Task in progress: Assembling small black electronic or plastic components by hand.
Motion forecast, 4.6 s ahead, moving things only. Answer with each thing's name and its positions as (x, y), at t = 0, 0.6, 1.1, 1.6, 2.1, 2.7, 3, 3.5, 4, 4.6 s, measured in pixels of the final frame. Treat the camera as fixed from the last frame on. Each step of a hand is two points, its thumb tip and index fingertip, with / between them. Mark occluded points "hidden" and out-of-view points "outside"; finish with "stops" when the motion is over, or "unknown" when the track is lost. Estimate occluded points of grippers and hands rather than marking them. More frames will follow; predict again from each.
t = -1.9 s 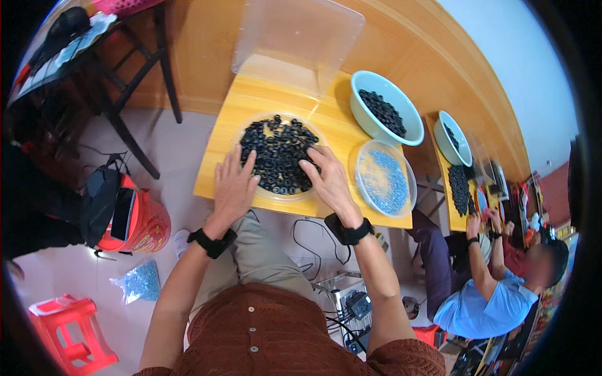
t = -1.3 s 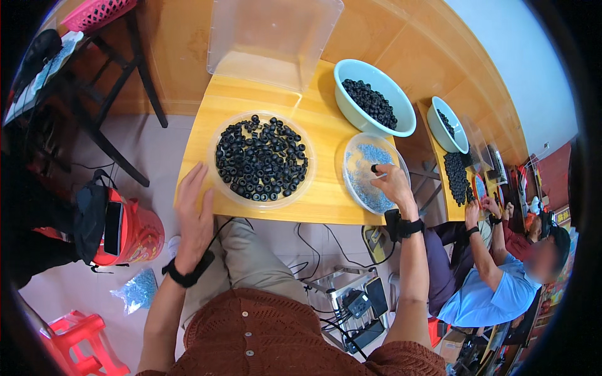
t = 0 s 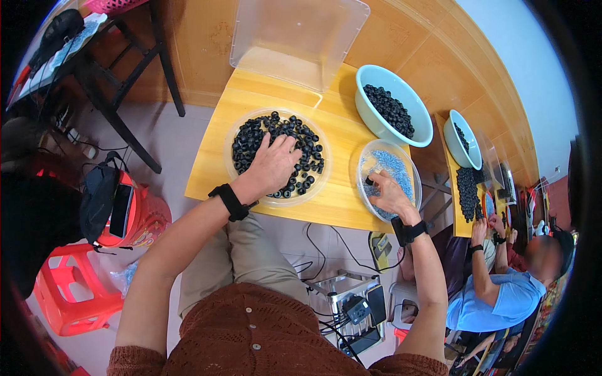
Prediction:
pinch of small bluish metal pins: hidden hidden hidden hidden (387, 195) (397, 183) (390, 177) (318, 162) (311, 164) (311, 164)
left hand: (290, 169)/(295, 157) (297, 164)/(302, 155) (305, 178)/(318, 163) (306, 184)/(314, 175) (301, 190)/(304, 187) (264, 198)/(271, 188) (237, 235)/(242, 229) (240, 244)/(244, 238) (240, 243)/(245, 237) (231, 242)/(235, 236)
right hand: (371, 200)/(369, 182) (374, 202)/(374, 188) (372, 201)/(370, 189) (380, 202)/(378, 192) (385, 196)/(383, 190) (397, 178)/(398, 172) (392, 172)/(393, 164) (328, 156)/(324, 149) (336, 167)/(332, 161) (335, 166)/(336, 158)

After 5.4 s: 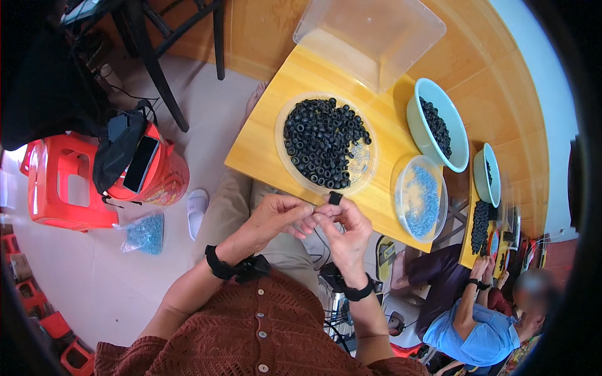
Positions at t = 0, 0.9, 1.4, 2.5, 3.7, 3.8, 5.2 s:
small black plastic wheel: hidden hidden hidden hidden (299, 220) (298, 220) (287, 223)
left hand: (308, 210)/(315, 214) (299, 215)/(304, 218) (321, 177)/(321, 170) (363, 138)/(365, 136) (296, 220)/(299, 215) (294, 223)/(297, 216) (281, 219)/(290, 216)
right hand: (318, 216)/(325, 199) (308, 226)/(316, 216) (323, 221)/(332, 213) (358, 202)/(360, 201) (309, 221)/(308, 212) (308, 223)/(307, 214) (377, 165)/(377, 157)

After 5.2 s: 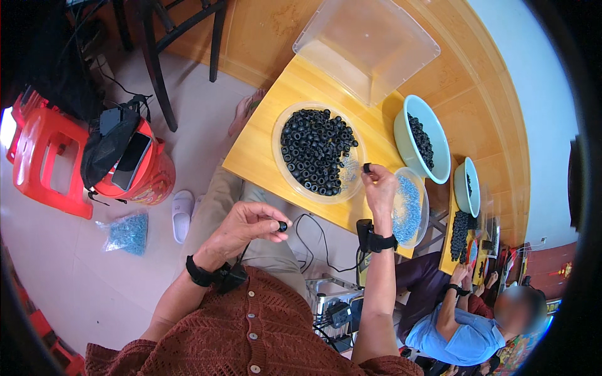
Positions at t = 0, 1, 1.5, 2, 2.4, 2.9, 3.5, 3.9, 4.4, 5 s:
small black plastic wheel: (282, 227) (278, 223) (296, 209) (294, 206) (293, 208) (295, 210) (295, 211) (292, 208) stops
second small black plastic wheel: hidden (351, 161) (334, 187) (306, 203) (298, 206) hidden hidden hidden hidden hidden
left hand: (277, 222)/(285, 220) (272, 218)/(280, 217) (289, 210)/(296, 201) (287, 207)/(294, 198) (286, 211)/(293, 200) (290, 213)/(294, 200) (290, 214)/(295, 201) (293, 212)/(295, 202) (286, 208)/(288, 202) (288, 210)/(288, 206)
right hand: (364, 174)/(365, 168) (354, 162)/(352, 156) (338, 186)/(336, 179) (312, 205)/(312, 198) (307, 207)/(307, 199) (309, 210)/(307, 204) (312, 215)/(307, 207) (307, 212)/(301, 207) (294, 213)/(293, 197) (294, 216)/(293, 198)

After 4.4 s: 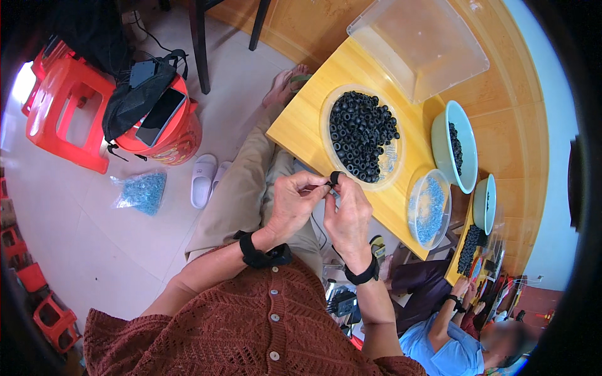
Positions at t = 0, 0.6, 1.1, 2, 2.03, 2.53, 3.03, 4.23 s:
left hand: (325, 187)/(327, 182) (325, 190)/(326, 186) (323, 187)/(324, 178) (317, 192)/(325, 196) (316, 192)/(324, 195) (329, 190)/(337, 189) stops
right hand: (333, 194)/(337, 178) (331, 196)/(336, 178) (327, 192)/(335, 174) (321, 202)/(327, 185) (320, 202)/(326, 184) (332, 196)/(342, 179) (331, 204)/(341, 188) (336, 202)/(341, 187)

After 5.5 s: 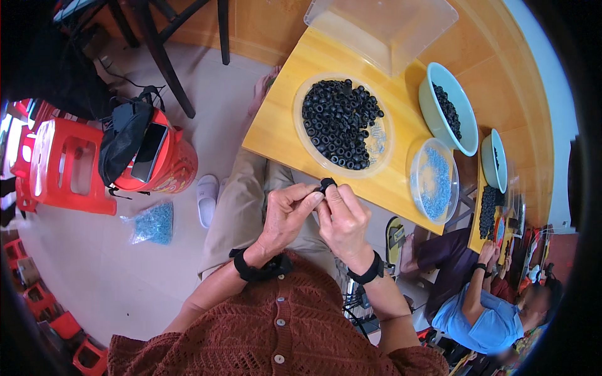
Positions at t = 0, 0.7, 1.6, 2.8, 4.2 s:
small black plastic wheel: (319, 191) (323, 197) (321, 196) hidden (317, 211)
left hand: (317, 197)/(322, 191) (323, 205)/(328, 192) (316, 197)/(319, 189) (307, 202)/(314, 200) (317, 215)/(320, 212)
right hand: (324, 201)/(327, 188) (332, 198)/(332, 190) (328, 207)/(331, 184) (311, 215)/(317, 202) (327, 212)/(327, 207)

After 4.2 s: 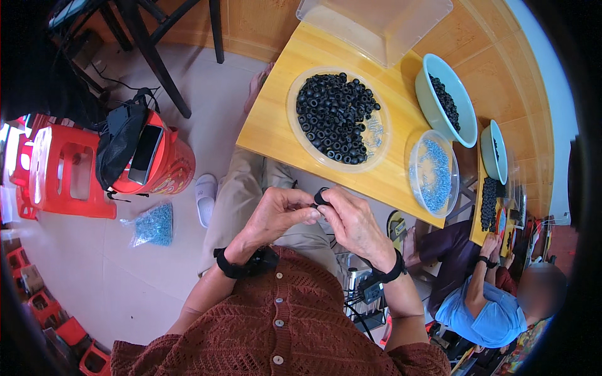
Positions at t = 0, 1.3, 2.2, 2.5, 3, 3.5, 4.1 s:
small black plastic wheel: (314, 207) (318, 202) (319, 202) (317, 198) (318, 201) (316, 195) (314, 191)
left hand: (314, 211)/(318, 208) (317, 209)/(324, 196) (319, 210)/(321, 197) (318, 207)/(322, 194) (318, 208)/(322, 195) (317, 202)/(318, 190) (312, 198)/(312, 187)
right hand: (325, 208)/(325, 203) (332, 205)/(333, 197) (333, 206)/(330, 202) (330, 198)/(331, 189) (329, 201)/(330, 197) (327, 202)/(328, 196) (316, 198)/(321, 190)

